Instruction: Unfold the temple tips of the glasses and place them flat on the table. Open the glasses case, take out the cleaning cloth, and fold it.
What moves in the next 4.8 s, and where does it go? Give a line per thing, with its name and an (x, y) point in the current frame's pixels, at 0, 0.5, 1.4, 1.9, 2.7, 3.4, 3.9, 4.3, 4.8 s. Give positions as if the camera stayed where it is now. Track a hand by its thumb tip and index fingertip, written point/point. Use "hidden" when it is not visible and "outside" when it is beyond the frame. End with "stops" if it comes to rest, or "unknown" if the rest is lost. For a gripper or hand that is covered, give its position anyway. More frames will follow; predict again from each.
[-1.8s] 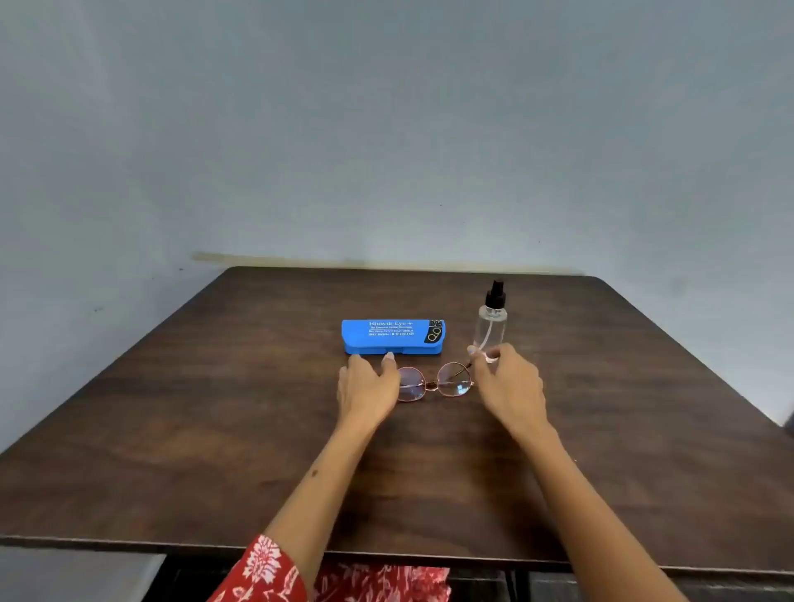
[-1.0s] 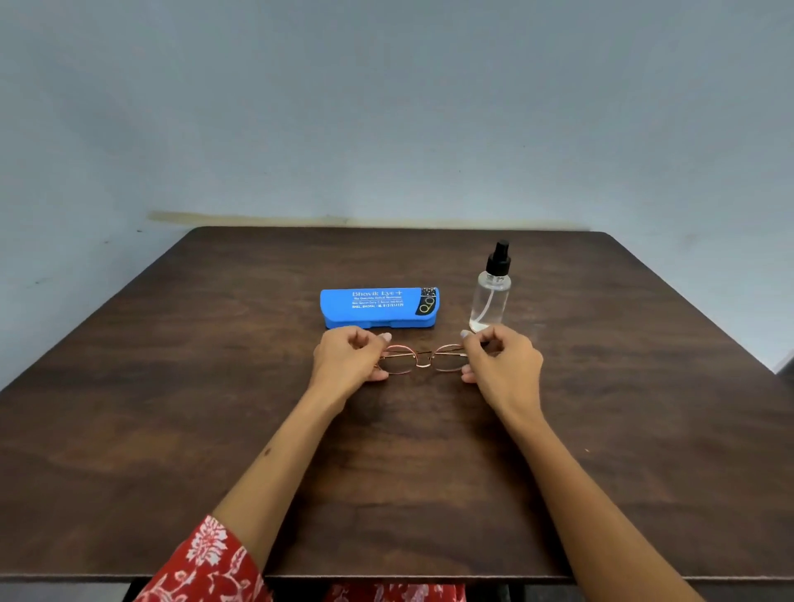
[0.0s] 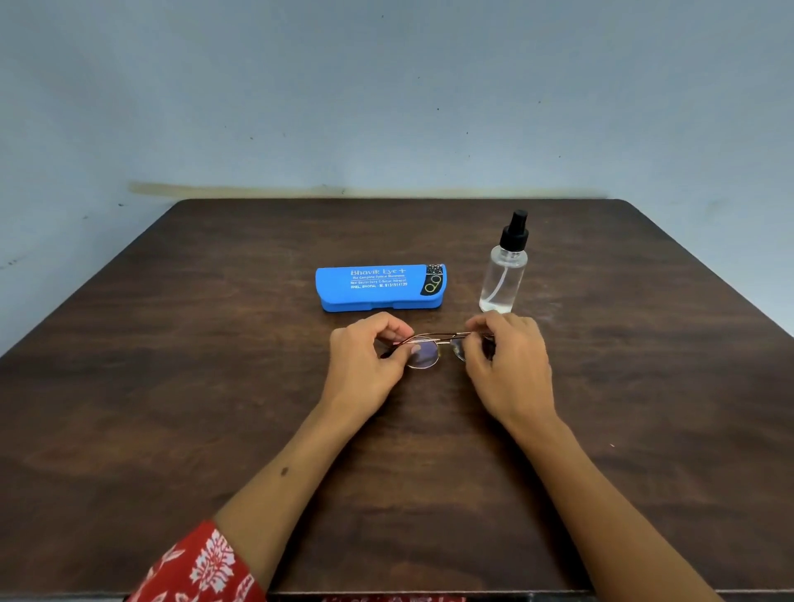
metal-framed glasses: (444, 344) (452, 348) (459, 349) (470, 353) stops
blue glasses case: (381, 287) (381, 287) (381, 287) (381, 287) (381, 287) (381, 287) (347, 294) (346, 291) (342, 277)
left hand: (416, 344)/(414, 335) (417, 348)/(413, 314) (424, 393)/(427, 356) (416, 335)/(419, 319) (382, 335)/(373, 295) (351, 322)/(300, 252) (322, 316)/(297, 265) (322, 319)/(290, 259) (323, 318)/(283, 248)
right hand: (472, 330)/(468, 325) (485, 311)/(477, 311) (543, 295)/(531, 289) (552, 299)/(540, 295) (632, 281)/(668, 240) (362, 320)/(382, 254) (332, 306)/(341, 273) (328, 302)/(330, 274) (338, 239)/(336, 228)

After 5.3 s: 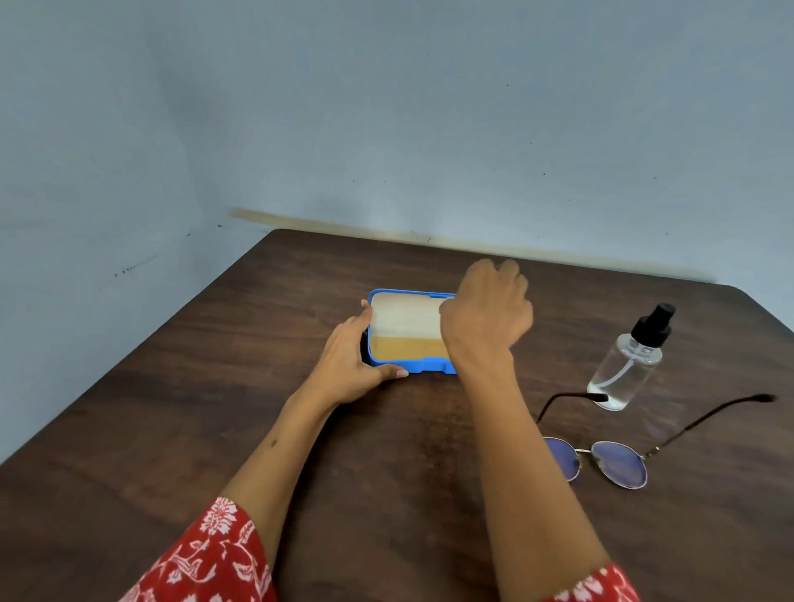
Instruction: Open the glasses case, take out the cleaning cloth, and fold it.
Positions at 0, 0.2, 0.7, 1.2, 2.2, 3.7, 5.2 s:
yellow cleaning cloth: (419, 349) (419, 349) (419, 347) (424, 337) (557, 405) (549, 599) (536, 592)
left hand: (408, 368)/(367, 296) (407, 366)/(369, 295) (404, 361)/(368, 295) (404, 363)/(364, 296) (450, 371)/(429, 305) (540, 581)/(547, 540) outside/(492, 505)
right hand: (471, 307)/(480, 279) (478, 337)/(484, 320) (463, 347)/(464, 334) (469, 316)/(473, 303) (539, 296)/(550, 336) (556, 577)/(525, 554) outside/(536, 500)

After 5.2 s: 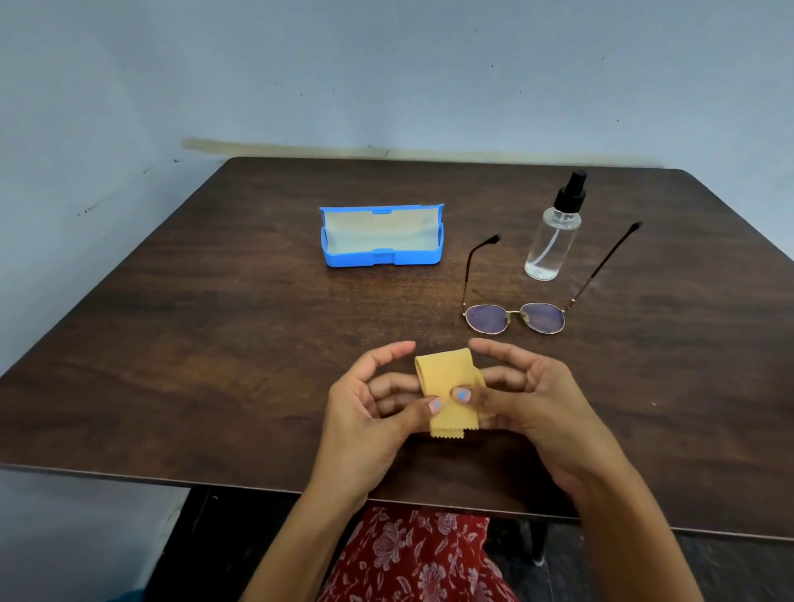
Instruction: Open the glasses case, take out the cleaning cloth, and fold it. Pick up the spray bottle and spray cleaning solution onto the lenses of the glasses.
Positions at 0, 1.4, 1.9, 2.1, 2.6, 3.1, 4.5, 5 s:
metal-framed glasses: (514, 312) (514, 312) (514, 312) (514, 312) (514, 312) (514, 312) (501, 284) (494, 258)
clear spray bottle with black nozzle: (556, 231) (556, 231) (556, 231) (556, 231) (580, 235) (680, 309) (546, 303) (515, 297)
left hand: (442, 404)/(417, 341) (439, 400)/(449, 377) (734, 398)/(666, 339) (757, 310)/(629, 285) (695, 273)/(597, 271) (735, 338)/(636, 303) (458, 280)/(458, 269) (448, 255)/(448, 246)
right hand: (455, 398)/(460, 340) (443, 408)/(442, 390) (642, 292)/(642, 279) (600, 275)/(600, 237) (564, 264)/(568, 240) (636, 337)/(665, 309) (515, 302)/(526, 212) (496, 315)/(482, 240)

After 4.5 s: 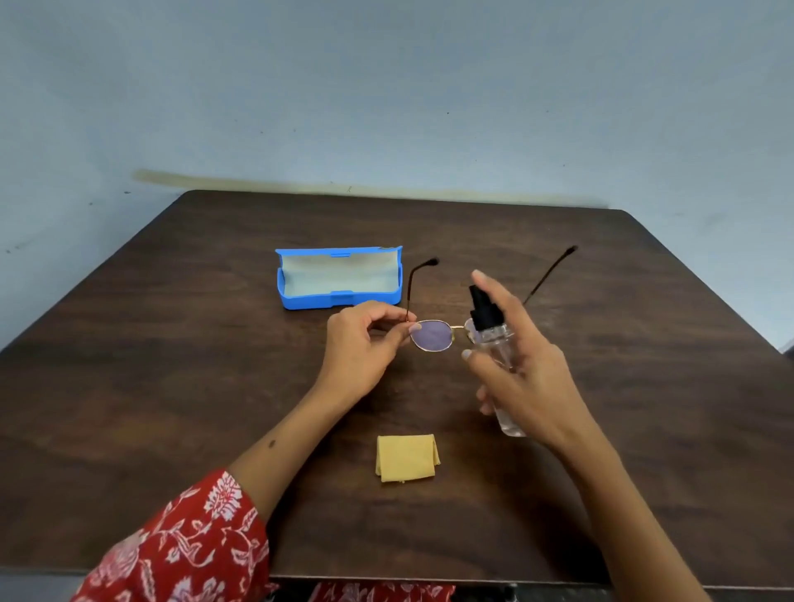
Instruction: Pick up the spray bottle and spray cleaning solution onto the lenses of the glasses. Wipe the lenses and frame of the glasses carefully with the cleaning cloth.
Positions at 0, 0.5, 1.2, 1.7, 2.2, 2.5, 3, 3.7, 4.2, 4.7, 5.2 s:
metal-framed glasses: (458, 328) (448, 305) (442, 290) (427, 282) (413, 281) (416, 287) (432, 315) (426, 315) (425, 314) (420, 320) (419, 322)
yellow cleaning cloth: (407, 458) (407, 458) (407, 458) (407, 458) (407, 458) (407, 458) (404, 457) (430, 321) (407, 335) (393, 334) (400, 329)
clear spray bottle with black nozzle: (498, 356) (469, 347) (520, 346) (542, 307) (507, 275) stops
left hand: (416, 325)/(416, 315) (403, 304)/(403, 294) (388, 291)/(385, 280) (373, 286)/(372, 275) (362, 284)/(361, 277) (364, 289)/(364, 279) (388, 315)/(387, 310) (392, 323)/(389, 318) (390, 324)/(388, 316) (380, 322)/(379, 312) (375, 324)/(373, 320)
right hand: (469, 352)/(475, 267) (452, 363)/(435, 291) (496, 357)/(500, 273) (519, 299)/(568, 250) (488, 264)/(507, 256) (490, 299)/(543, 267) (403, 465)/(416, 441) (420, 324)/(418, 307) (406, 346)/(399, 322) (399, 351)/(386, 336) (405, 347)/(394, 333)

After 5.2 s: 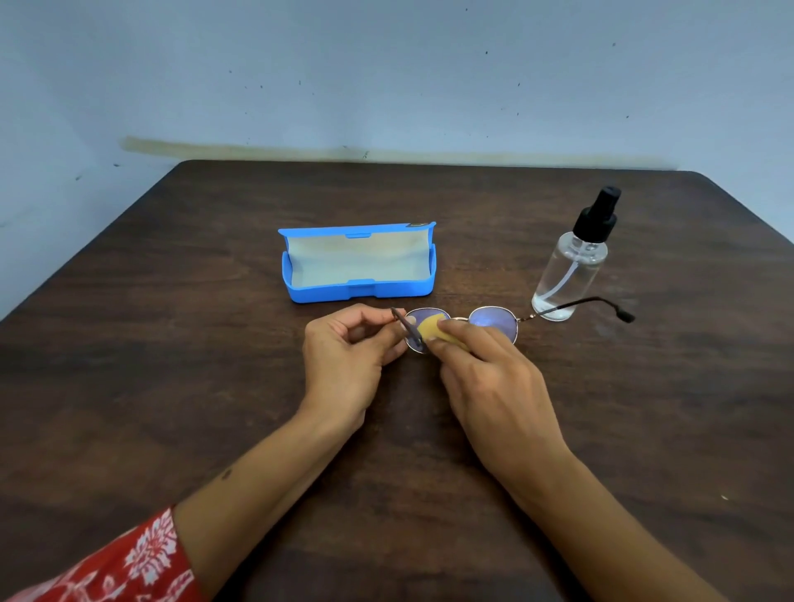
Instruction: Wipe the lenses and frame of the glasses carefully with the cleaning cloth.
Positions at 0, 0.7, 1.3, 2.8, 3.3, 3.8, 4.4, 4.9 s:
metal-framed glasses: (460, 319) (454, 303) (454, 302) (454, 292) (455, 296) (461, 308) (472, 306) (459, 310)
yellow cleaning cloth: (437, 329) (428, 331) (422, 332) (437, 320) (426, 323) (427, 315) (433, 300) (419, 321)
left hand: (405, 322)/(402, 317) (404, 313)/(400, 303) (406, 313)/(403, 302) (397, 309)/(398, 299) (400, 310)/(398, 300) (405, 316)/(404, 305) stops
right hand: (445, 355)/(429, 334) (437, 358)/(422, 331) (430, 361)/(417, 331) (444, 351)/(431, 321) (436, 355)/(421, 323) (444, 348)/(425, 318) (452, 344)/(435, 312) (435, 354)/(417, 325)

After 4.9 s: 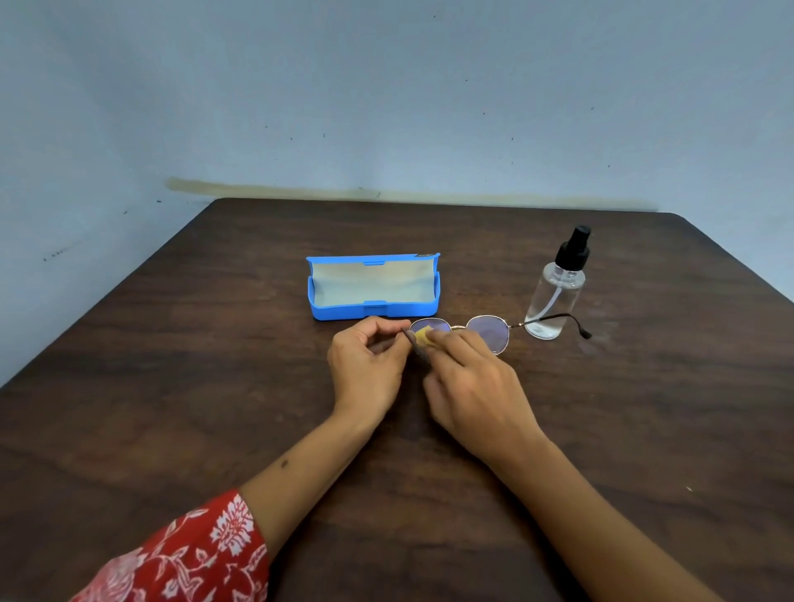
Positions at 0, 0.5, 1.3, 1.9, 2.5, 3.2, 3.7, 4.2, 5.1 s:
metal-framed glasses: (459, 326) (472, 322) (466, 324) (476, 323) (460, 330) (459, 326) (452, 317) (453, 318) (452, 323)
yellow cleaning cloth: (424, 336) (438, 318) (427, 326) (440, 320) (426, 340) (423, 342) (430, 338) (421, 342) (415, 344)
right hand: (438, 363)/(423, 340) (454, 353)/(440, 330) (442, 357)/(429, 334) (455, 353)/(442, 338) (444, 369)/(430, 355) (442, 370)/(427, 349) (449, 361)/(432, 344) (438, 369)/(419, 344) (435, 371)/(413, 344)

